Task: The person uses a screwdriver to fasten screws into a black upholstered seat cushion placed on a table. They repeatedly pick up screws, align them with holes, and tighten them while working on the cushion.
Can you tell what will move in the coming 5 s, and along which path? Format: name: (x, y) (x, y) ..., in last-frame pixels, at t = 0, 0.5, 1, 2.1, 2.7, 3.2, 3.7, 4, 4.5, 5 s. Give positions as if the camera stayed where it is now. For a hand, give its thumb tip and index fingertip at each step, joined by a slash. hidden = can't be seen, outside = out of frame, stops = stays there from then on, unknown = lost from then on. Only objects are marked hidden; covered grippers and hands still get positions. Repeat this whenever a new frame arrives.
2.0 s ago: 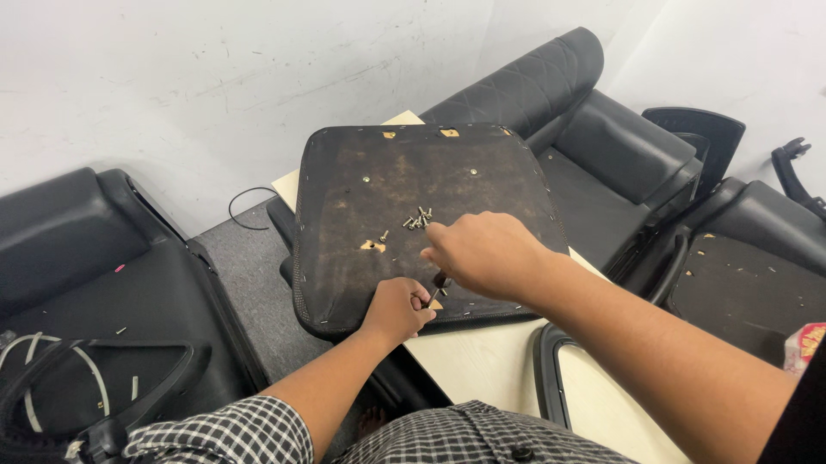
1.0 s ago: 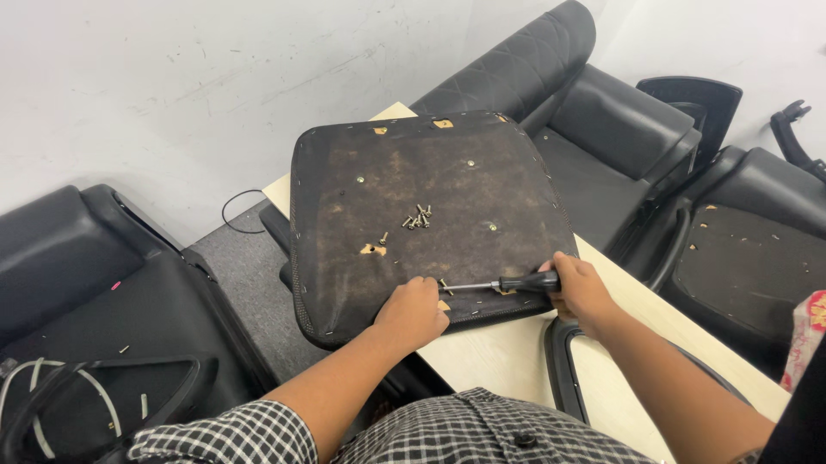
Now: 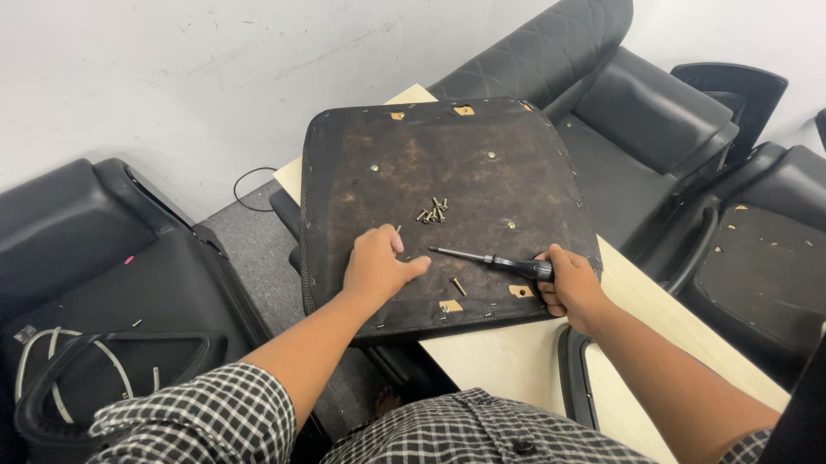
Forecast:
black-handled screwdriver: (498, 262) (491, 265) (486, 264) (496, 275) (469, 284) (475, 277) (477, 281) (477, 282) (476, 271) (469, 284)
small metal screw: (399, 229) (391, 239) hidden hidden hidden hidden hidden hidden hidden (387, 270)
left hand: (422, 263)/(395, 253) (399, 244)/(389, 244) (384, 251)/(376, 254) (392, 344)/(372, 242) (356, 334)/(355, 232) (401, 297)/(399, 275) (396, 300)/(395, 286) (394, 303)/(396, 288) (376, 278)/(382, 263) (372, 272)/(375, 258)
right hand: (553, 248)/(536, 265) (524, 256)/(528, 281) (511, 269)/(521, 275) (525, 299)/(514, 278) (491, 309)/(490, 302) (499, 306)/(495, 297) (500, 310)/(499, 304) (501, 313)/(498, 306) (488, 303)/(493, 298) (497, 297)/(487, 283)

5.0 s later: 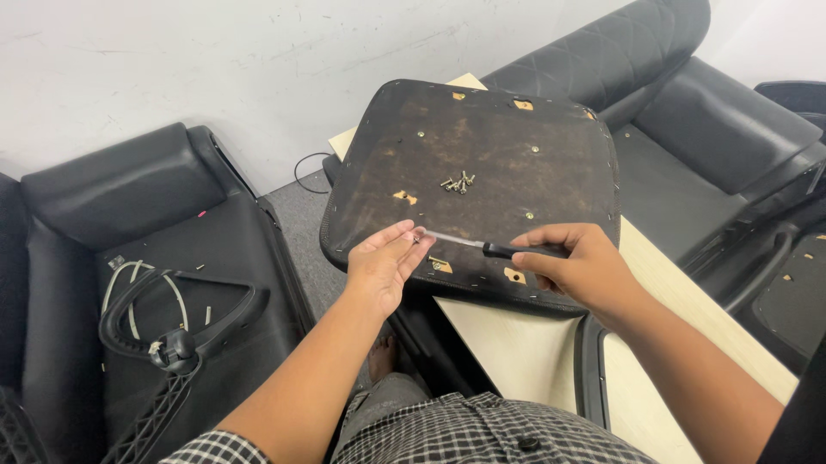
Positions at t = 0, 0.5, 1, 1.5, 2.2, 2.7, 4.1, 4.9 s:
black-handled screwdriver: (493, 249) (492, 253) (502, 246) (513, 249) (516, 251) (517, 253) (537, 260) (522, 266)
small metal screw: (421, 232) (413, 242) (415, 244) (422, 250) (423, 264) (435, 273) hidden hidden
left hand: (408, 235)/(412, 225) (404, 245)/(406, 231) (404, 244)/(408, 233) (412, 256)/(415, 238) (421, 269)/(430, 254) (425, 274)/(430, 271) (425, 270)/(425, 281) (427, 256)/(424, 267)
right hand: (517, 261)/(511, 251) (524, 268)/(515, 256) (536, 261)/(527, 244) (550, 257)/(539, 243) (558, 261)/(550, 238) (561, 241)/(562, 218) (571, 275)/(572, 276) (543, 269)/(545, 277)

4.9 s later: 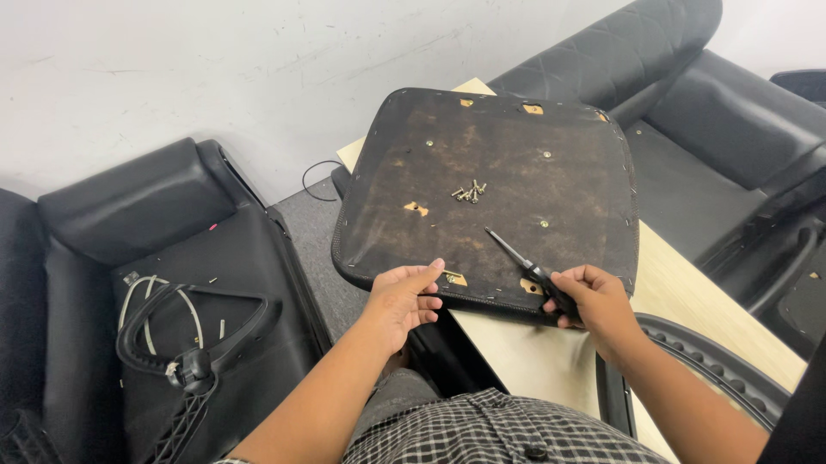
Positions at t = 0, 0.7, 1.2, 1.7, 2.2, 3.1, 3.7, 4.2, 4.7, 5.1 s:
black-handled screwdriver: (536, 273) (480, 222) (484, 226) (491, 224) (491, 222) (499, 222) (499, 223) (506, 224) (520, 219) (531, 211)
left hand: (437, 266)/(434, 276) (394, 200)/(391, 216) (409, 172)/(408, 158) (393, 172)/(386, 176) (355, 166)/(356, 170) (336, 163)/(338, 167) (343, 173)/(342, 183) (386, 198)/(368, 209) (396, 211)/(375, 228) (396, 216)/(374, 236)
right hand: (557, 276)/(559, 285) (482, 247)/(487, 248) (480, 250)/(484, 251) (484, 247)/(488, 249) (485, 246)/(488, 248) (491, 245)/(494, 248) (492, 246)/(494, 250) (497, 244)/(497, 251) (506, 234)/(507, 243) (517, 226)/(516, 235)

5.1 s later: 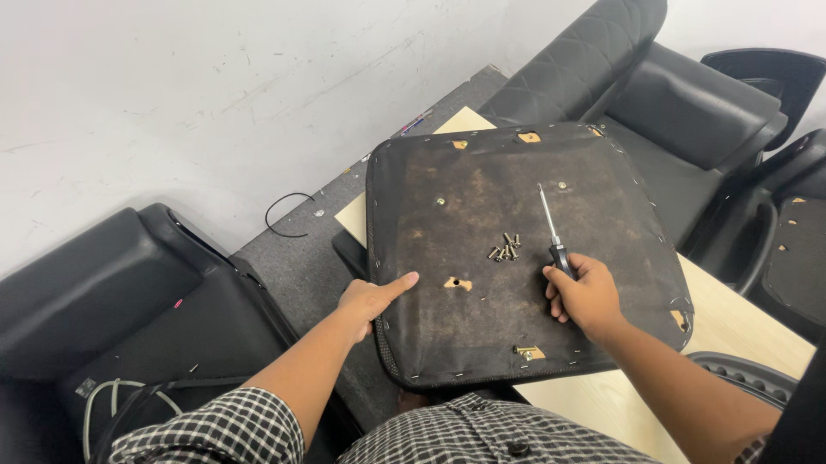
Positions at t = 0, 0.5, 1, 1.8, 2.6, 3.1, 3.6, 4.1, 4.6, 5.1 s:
black-handled screwdriver: (559, 251) (558, 234) (557, 261) (569, 251) (585, 235) (582, 248) (571, 255) (582, 273) (581, 269) (577, 247)
black upholstered seat cushion: (519, 242) (512, 248) (504, 247) (502, 240) (516, 253) (525, 273) (521, 275) (518, 276) stops
left hand: (415, 279)/(385, 296) (419, 308)/(372, 319) (399, 256)/(348, 202) (388, 213)/(349, 176) (373, 269)/(341, 259) (385, 333)/(343, 305) (399, 315)/(355, 297) (405, 307)/(366, 305) (399, 305)/(359, 315) (410, 334)/(362, 341)
right hand: (548, 269)/(548, 278) (549, 252)/(549, 263) (547, 277)/(550, 290) (557, 266)/(557, 281) (577, 253)/(581, 270) (576, 264)/(592, 263) (568, 271)/(583, 269) (580, 285)/(601, 295) (576, 283)/(595, 287) (573, 264)/(587, 257)

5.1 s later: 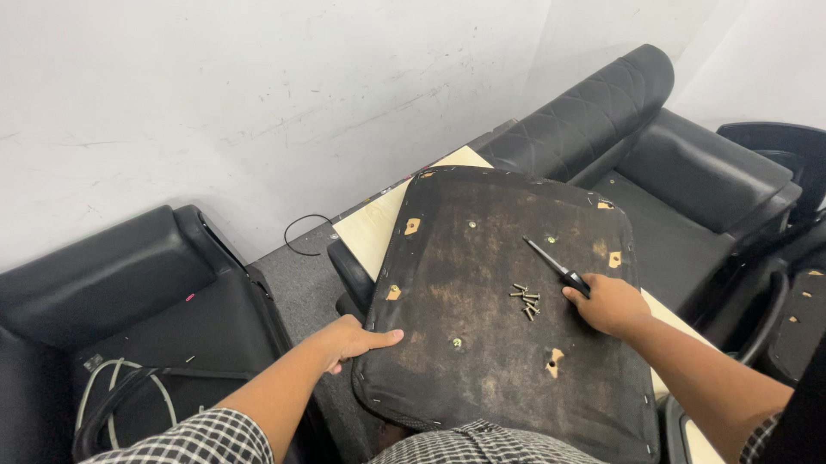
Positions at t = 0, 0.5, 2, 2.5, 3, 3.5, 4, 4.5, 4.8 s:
black-handled screwdriver: (570, 277) (570, 270) (586, 296) (585, 270) (580, 254) (490, 288) (486, 300) (485, 296) (499, 296)
black upholstered seat cushion: (506, 294) (514, 296) (508, 292) (511, 281) stops
left hand: (402, 337)/(358, 341) (411, 364)/(378, 354) (420, 320)/(377, 330) (432, 336)/(401, 357) (434, 327)/(385, 315) (431, 322)/(381, 266) (427, 316)/(388, 260) (416, 280)/(393, 261) (413, 271)/(398, 266)
right hand: (565, 292)/(581, 288) (566, 284)/(582, 286) (571, 302)/(570, 323) (576, 274)/(577, 296) (570, 264)/(576, 282) (488, 305)/(496, 313) (480, 312)/(490, 328) (480, 310)/(488, 326) (493, 310)/(503, 326)

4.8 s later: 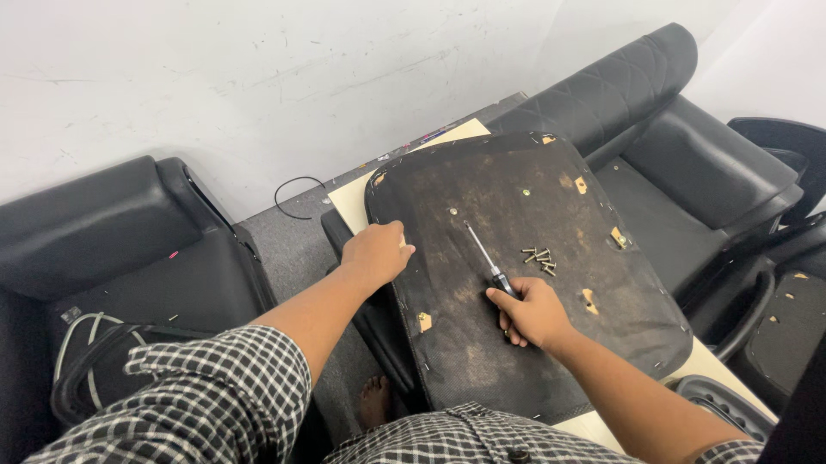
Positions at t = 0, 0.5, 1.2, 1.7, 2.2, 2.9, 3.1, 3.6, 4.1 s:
black-handled screwdriver: (499, 280) (528, 283) (497, 291) (487, 280) (485, 265) (488, 271) (487, 272) (483, 268) (468, 252)
small metal screw: hidden hidden hidden hidden (406, 272) (417, 282) (418, 281) (419, 288) (408, 273)
left hand: (411, 248)/(396, 241) (423, 282)/(409, 288) (407, 276)/(414, 265) (398, 268)/(393, 267) (406, 286)/(405, 273) (420, 290)/(420, 277) (421, 289)/(423, 276) (422, 295)/(425, 278) (415, 280)/(415, 270)
right hand: (492, 293)/(501, 310) (519, 297)/(533, 316) (506, 308)/(505, 308) (506, 288)/(515, 271) (510, 272)/(520, 259) (509, 275)/(523, 258) (508, 276)/(521, 258) (498, 259)/(511, 247) (486, 246)/(497, 230)

